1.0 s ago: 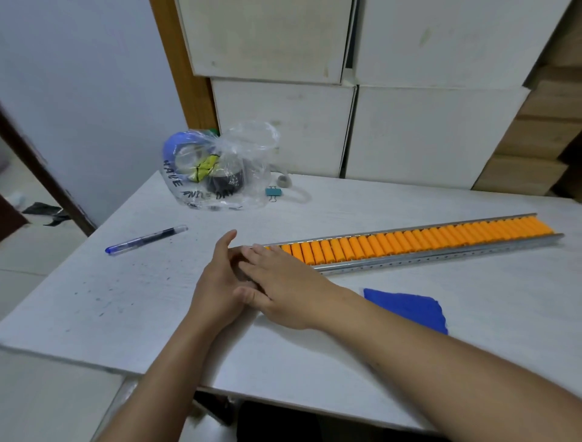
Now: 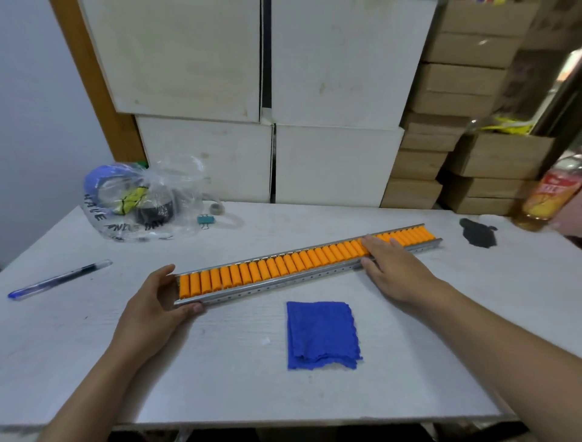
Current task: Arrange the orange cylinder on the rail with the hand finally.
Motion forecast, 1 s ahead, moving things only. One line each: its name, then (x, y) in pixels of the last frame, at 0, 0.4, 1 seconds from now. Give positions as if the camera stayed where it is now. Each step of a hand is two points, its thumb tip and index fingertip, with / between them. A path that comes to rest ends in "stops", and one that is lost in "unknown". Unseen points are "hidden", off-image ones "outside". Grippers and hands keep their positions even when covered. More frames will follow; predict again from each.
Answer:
metal rail with orange rollers: (311, 262) (308, 261) (323, 258)
right hand: (363, 259)/(361, 243) (418, 236)/(421, 239) (223, 300)/(222, 282)

